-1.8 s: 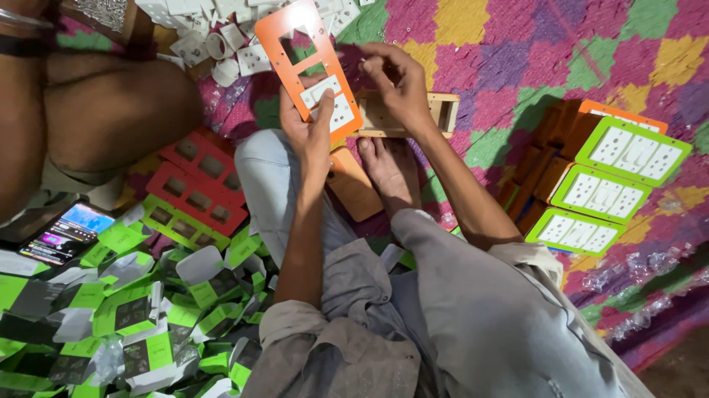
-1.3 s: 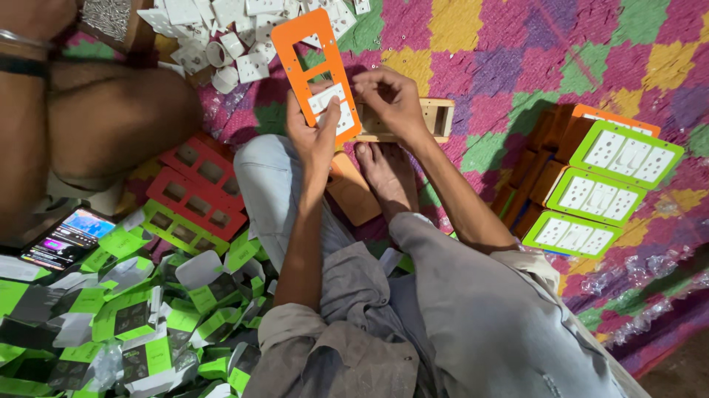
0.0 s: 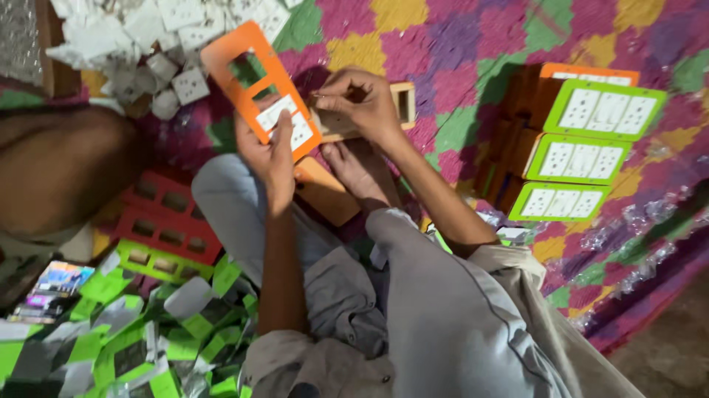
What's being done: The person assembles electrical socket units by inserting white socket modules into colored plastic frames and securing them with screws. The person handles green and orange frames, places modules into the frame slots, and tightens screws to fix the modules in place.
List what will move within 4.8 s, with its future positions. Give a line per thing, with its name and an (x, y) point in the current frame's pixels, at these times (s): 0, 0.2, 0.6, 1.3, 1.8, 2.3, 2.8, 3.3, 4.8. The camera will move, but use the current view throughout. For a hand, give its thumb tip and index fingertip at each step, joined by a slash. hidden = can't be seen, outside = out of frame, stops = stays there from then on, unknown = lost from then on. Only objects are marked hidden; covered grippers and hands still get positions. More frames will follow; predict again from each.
orange frame with white socket modules: (264, 94) (266, 96) (279, 95) (288, 99) (278, 97) (272, 96) (267, 97) (270, 97) (259, 96)
small metal screw: (315, 95) (301, 112) hidden hidden hidden hidden hidden hidden hidden
left hand: (286, 114)/(270, 104) (291, 116)/(274, 109) (301, 120)/(286, 112) (307, 125)/(294, 114) (300, 125)/(286, 115) (295, 124)/(278, 114) (291, 126)/(273, 116) (294, 125)/(276, 116) (285, 123)/(267, 116)
right hand: (320, 101)/(324, 96) (308, 118)/(313, 111) (309, 117)/(313, 115) (315, 123)/(338, 104) (308, 122)/(319, 112) (308, 120)/(307, 98) (307, 121)/(308, 101) (307, 121)/(307, 105) (305, 120)/(298, 111)

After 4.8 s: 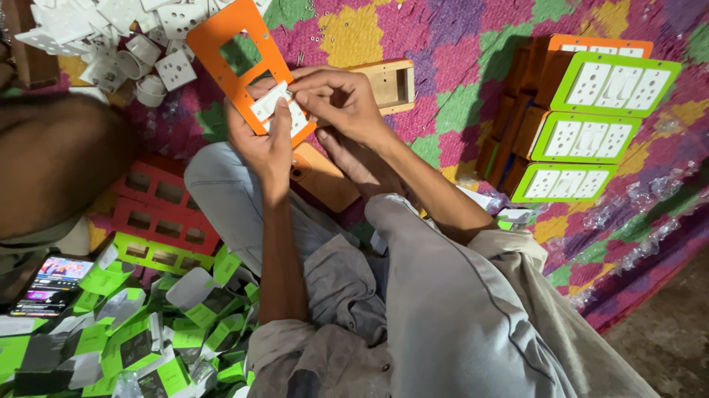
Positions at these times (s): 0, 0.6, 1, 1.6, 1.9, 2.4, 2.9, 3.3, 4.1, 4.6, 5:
orange frame with white socket modules: (254, 74) (276, 77) (287, 78) (258, 74) (265, 80) (242, 73) (210, 74) (220, 69) (247, 64) (257, 61) (270, 62)
small metal screw: hidden hidden hidden hidden hidden hidden hidden hidden (312, 59) (293, 81) hidden
left hand: (282, 102)/(263, 95) (299, 105)/(281, 94) (304, 106)/(288, 99) (287, 100)/(269, 91) (286, 104)/(272, 94) (264, 90)/(249, 83) (241, 86)/(224, 81) (251, 84)/(230, 76) (277, 85)/(257, 79) (287, 88)/(267, 80) (294, 92)/(274, 82)
right hand: (303, 98)/(295, 89) (306, 97)/(298, 80) (311, 96)/(303, 82) (298, 98)/(298, 86) (299, 108)/(296, 93) (316, 70)/(313, 62) (289, 36)/(276, 23) (275, 48)/(273, 37) (314, 59)/(302, 52) (300, 89)/(298, 79) (307, 91)/(309, 82)

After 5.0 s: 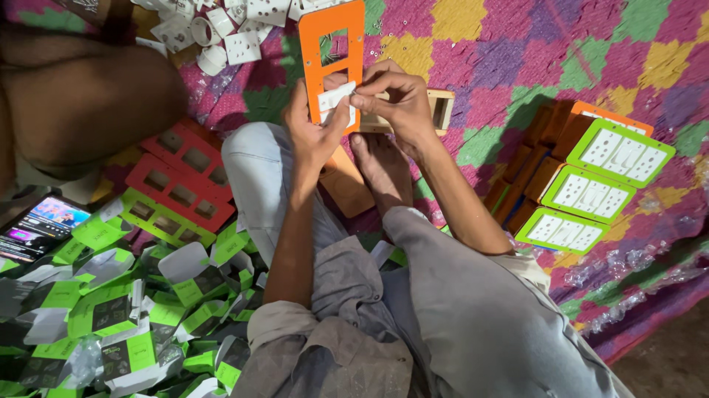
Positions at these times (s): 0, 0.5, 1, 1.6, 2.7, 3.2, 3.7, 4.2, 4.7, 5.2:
orange frame with white socket modules: (332, 69) (335, 71) (335, 70) (332, 71) (348, 71) (353, 72) (345, 65) (347, 66) (278, 61) (256, 67)
left hand: (346, 99)/(332, 86) (347, 100)/(334, 88) (347, 99)/(334, 88) (347, 100)/(332, 86) (357, 99)/(342, 84) (361, 101)/(346, 85) (358, 92)/(343, 78) (359, 93)/(344, 80) (306, 82)/(291, 71) (282, 76)/(265, 70)
right hand: (357, 102)/(361, 94) (357, 103)/(361, 98) (365, 95)/(368, 76) (361, 97)/(364, 71) (360, 92)/(357, 73) (365, 92)/(360, 79) (362, 84)/(367, 81) (366, 89)/(369, 86) (363, 61)/(365, 53) (335, 72)/(330, 59)

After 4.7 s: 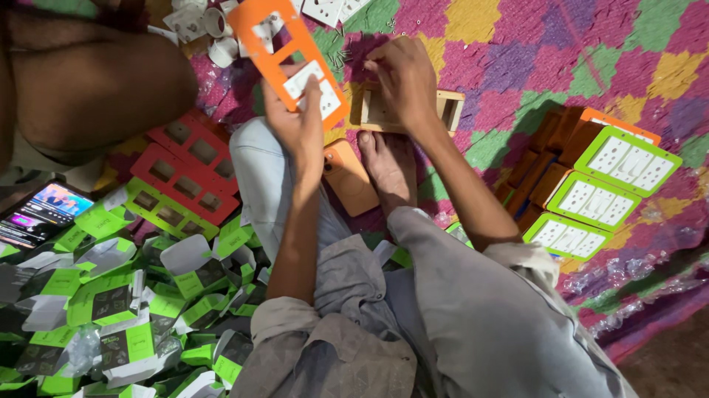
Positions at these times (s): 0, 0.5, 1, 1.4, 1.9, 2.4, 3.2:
orange frame with white socket modules: (288, 59) (266, 64) (272, 61) (278, 59) (316, 58) (319, 55) (336, 62)
left hand: (315, 80)/(301, 70) (291, 74)/(275, 68) (298, 70)/(279, 63) (303, 70)/(286, 64) (338, 87)/(324, 72) (343, 86)/(327, 72) (351, 93)/(337, 81)
right hand: (373, 62)/(375, 55) (344, 71)/(340, 58) (326, 57)/(328, 47) (346, 41)/(347, 35) (355, 73)/(357, 70) (353, 78)/(356, 73) (357, 88)/(359, 67)

